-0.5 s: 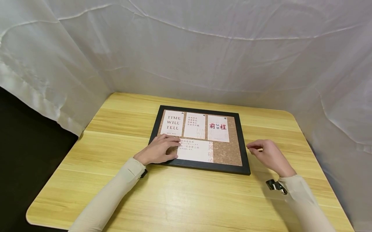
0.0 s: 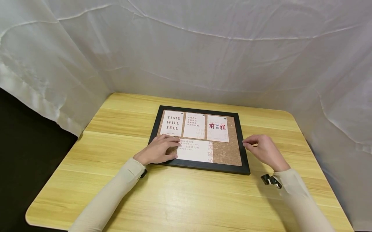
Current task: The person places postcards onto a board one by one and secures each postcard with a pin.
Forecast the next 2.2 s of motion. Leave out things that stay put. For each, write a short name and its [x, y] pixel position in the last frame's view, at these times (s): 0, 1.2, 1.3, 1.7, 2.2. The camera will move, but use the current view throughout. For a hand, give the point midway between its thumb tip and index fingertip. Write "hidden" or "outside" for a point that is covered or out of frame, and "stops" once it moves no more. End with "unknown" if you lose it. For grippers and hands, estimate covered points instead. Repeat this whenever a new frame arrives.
small metal push pin: [243, 142] [224, 134] [222, 134] [216, 135] [210, 139]
right hand: [244, 144] [226, 136] [224, 135] [217, 136] [212, 140]

